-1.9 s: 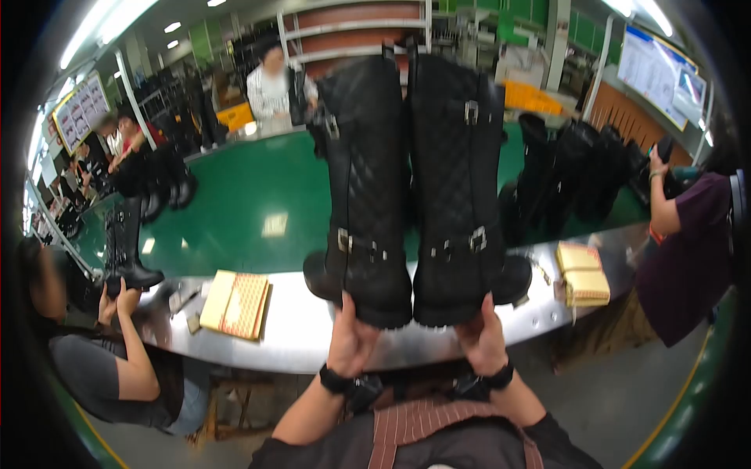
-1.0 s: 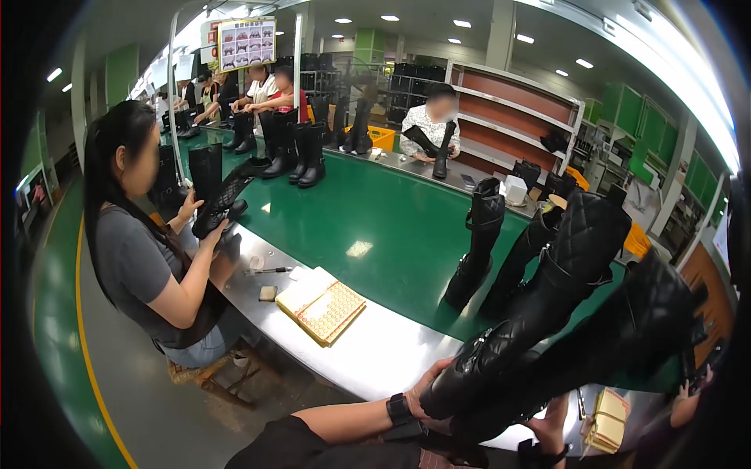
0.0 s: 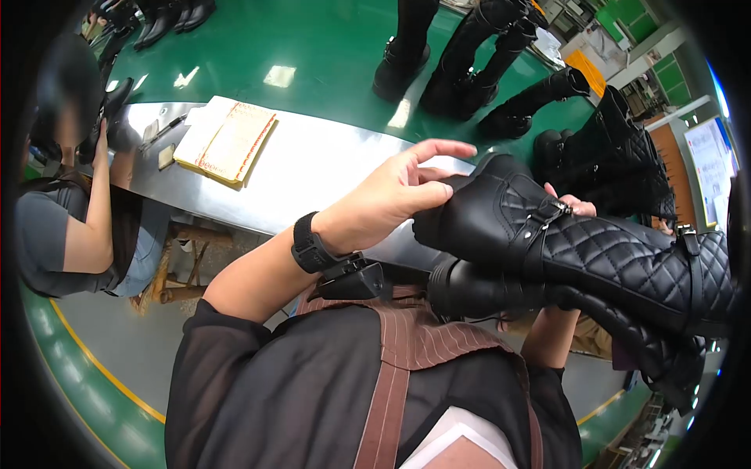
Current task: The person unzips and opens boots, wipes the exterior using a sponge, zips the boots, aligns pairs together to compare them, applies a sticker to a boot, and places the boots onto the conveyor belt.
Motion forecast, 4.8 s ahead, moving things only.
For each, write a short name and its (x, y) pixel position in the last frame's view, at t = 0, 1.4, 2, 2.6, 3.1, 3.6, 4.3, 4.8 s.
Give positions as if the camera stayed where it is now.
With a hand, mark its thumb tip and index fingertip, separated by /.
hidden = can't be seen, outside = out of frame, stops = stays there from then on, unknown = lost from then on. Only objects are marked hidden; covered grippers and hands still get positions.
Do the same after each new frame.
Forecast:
black quilted tall boot: (563, 240) (507, 48) (401, 26) (490, 201) (471, 183) (482, 193) (487, 190) (488, 192)
black quilted tall boot: (575, 314) (506, 137) (455, 175) (533, 212) (519, 195) (528, 197) stops
small tan sponge: hidden hidden (532, 234) (565, 257) (551, 242) (539, 220) (538, 212) (537, 231)
left hand: (455, 197)/(473, 155) (486, 264)/(448, 103) (444, 242)/(447, 209) (591, 173)/(546, 142) (551, 130)/(513, 132) (580, 147)/(544, 141) (575, 145)/(545, 151) (563, 145)/(533, 152)
right hand: (573, 222)/(573, 214) (475, 192)/(475, 159) (527, 241)/(547, 232) (558, 253)/(564, 246) (539, 250)/(560, 247) (528, 227)/(545, 218) (526, 222)/(533, 207) (527, 234)/(536, 227)

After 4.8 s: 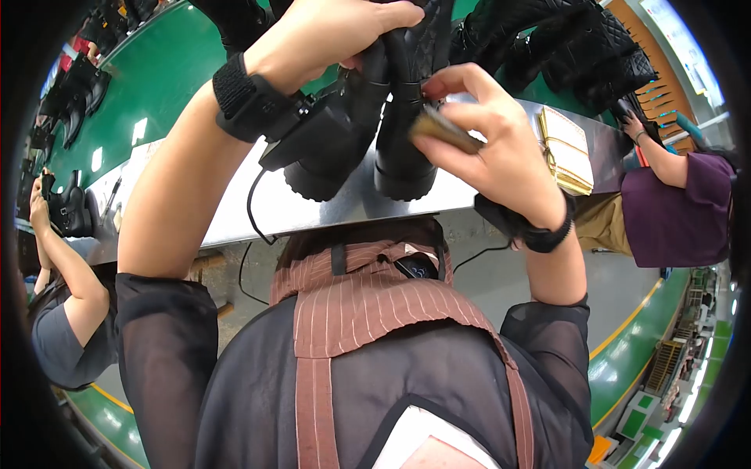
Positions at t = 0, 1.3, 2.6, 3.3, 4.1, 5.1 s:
black quilted tall boot: (346, 111) (278, 90) (309, 85) (113, 249) outside outside
black quilted tall boot: (411, 88) (350, 27) (378, 61) (117, 120) outside outside
small tan sponge: (446, 130) (484, 148) stops
round red sticker: hidden hidden (392, 116) hidden hidden outside
left hand: (418, 10)/(384, 39) outside outside (60, 117)/(70, 103) outside unknown
right hand: (429, 139)/(442, 126) (575, 137)/(577, 134) (395, 98)/(407, 94) (426, 165)/(434, 161) (396, 154)/(404, 153) (401, 154)/(409, 156)

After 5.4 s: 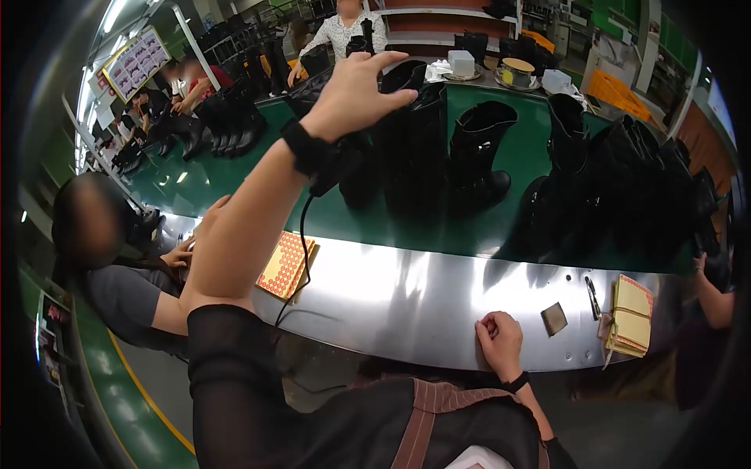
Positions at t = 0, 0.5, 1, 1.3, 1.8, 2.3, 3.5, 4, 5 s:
black quilted tall boot: hidden hidden (436, 165) (441, 164) (470, 223) (435, 256) (394, 269) (377, 267) (366, 272)
black quilted tall boot: (479, 152) (479, 152) (479, 152) (476, 154) (484, 278) (500, 300) (586, 297) (581, 294) (530, 305)
left hand: (413, 96)/(402, 59) (416, 127)/(411, 111) (462, 159)/(462, 114) (466, 142)/(449, 128) (504, 303)/(499, 275) (472, 331)/(488, 286) (382, 292)/(382, 252) (412, 330)/(412, 310) (406, 313)/(422, 301)
right hand: (481, 326)/(488, 327) (481, 326)/(488, 326) (482, 325)/(487, 325) (482, 324)/(489, 324) (449, 329)/(507, 259) (573, 329)/(572, 324) (560, 331)/(573, 315) (532, 337)/(539, 315) (504, 329)/(487, 319)

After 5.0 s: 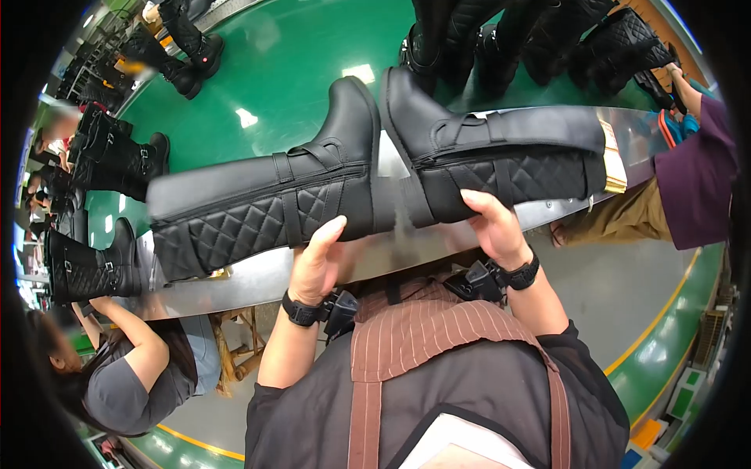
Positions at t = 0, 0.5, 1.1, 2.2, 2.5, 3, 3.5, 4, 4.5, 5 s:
black quilted tall boot: (276, 199) (256, 160) (263, 164) (263, 164) (263, 164) (263, 164) (263, 164) (263, 164) (279, 196) (284, 198)
black quilted tall boot: (487, 158) (519, 133) (530, 132) (536, 126) (524, 138) (518, 140) (538, 120) (509, 135) (482, 166) (496, 165)
left hand: (339, 225)/(353, 202) (320, 206)/(309, 192) (249, 217)/(180, 156) (478, 85)/(467, 61) (433, 195)/(426, 176) (445, 201)/(435, 219) (514, 116)/(508, 190) (337, 258)/(311, 256) (338, 209)/(338, 187) (331, 224)/(356, 199)
right hand: (470, 195)/(443, 190) (473, 202)/(480, 168) (481, 209)/(509, 153) (597, 180)/(624, 131) (512, 237)/(534, 170) (457, 219)/(462, 198) (458, 211)/(469, 173) (453, 219)/(453, 186) (450, 204)/(435, 182) (476, 208)/(438, 193)

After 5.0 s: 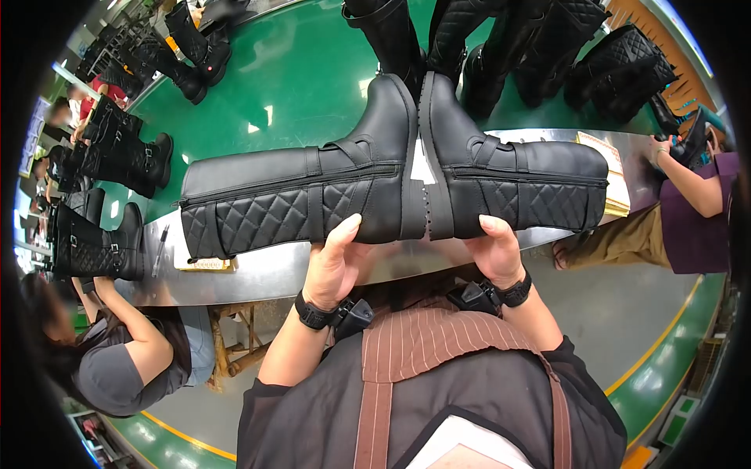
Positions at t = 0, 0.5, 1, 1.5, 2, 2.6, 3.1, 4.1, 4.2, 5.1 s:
black quilted tall boot: (311, 193) (313, 228) (503, 266) (379, 73) (383, 75) (403, 96) (483, 164) (528, 225) (518, 182) (471, 120)
black quilted tall boot: (507, 182) (538, 199) (565, 216) (491, 86) (487, 82) (491, 96) (556, 190) (557, 271) (555, 233) (524, 123)
left hand: (350, 225)/(375, 203) (389, 242)/(375, 192) (358, 165)/(396, 152) (347, 188)/(392, 172) (348, 189)/(375, 166) (355, 186)/(390, 165) (350, 179)/(399, 166) (399, 225)/(377, 148) (405, 226)/(379, 142) (493, 237)/(472, 187)
right hand: (486, 221)/(452, 204) (448, 232)/(455, 176) (492, 219)/(470, 178) (527, 186)/(487, 168) (529, 186)/(497, 170) (536, 184)/(502, 173) (497, 243)/(501, 172) (523, 218)/(511, 166) (534, 216)/(531, 164) (477, 255)/(503, 195)

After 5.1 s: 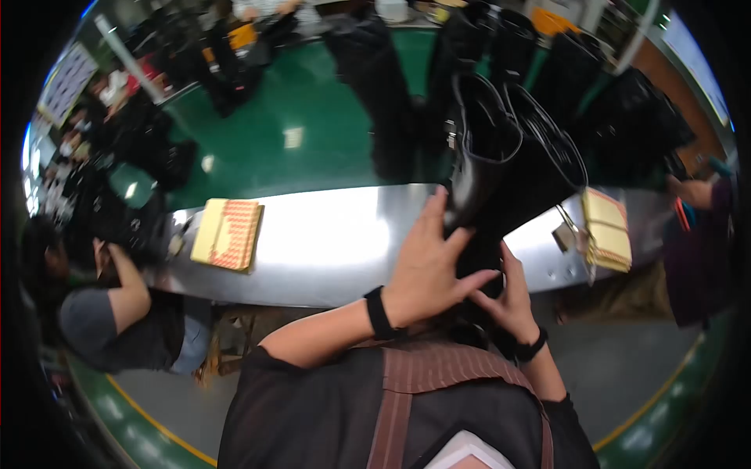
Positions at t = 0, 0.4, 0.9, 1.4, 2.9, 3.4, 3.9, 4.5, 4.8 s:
black quilted tall boot: (479, 170) (305, 212) (262, 67) hidden (293, 69) hidden hidden hidden hidden
black quilted tall boot: (528, 176) (357, 214) (293, 72) hidden hidden (317, 33) hidden hidden hidden
pair of black tall boots: (378, 94) (378, 94) (378, 94) (378, 94) (351, 66) (286, 84) (348, 36) stops
pair of black tall boots: (452, 64) (452, 64) (452, 64) (452, 64) (452, 64) (452, 64) (452, 64) (488, 90) (507, 110)
left hand: (484, 273)/(470, 228) (358, 225)/(350, 214) (289, 63)/(277, 68) unknown
right hand: (472, 293)/(501, 240) (429, 308)/(433, 254) (462, 266)/(464, 263) unknown

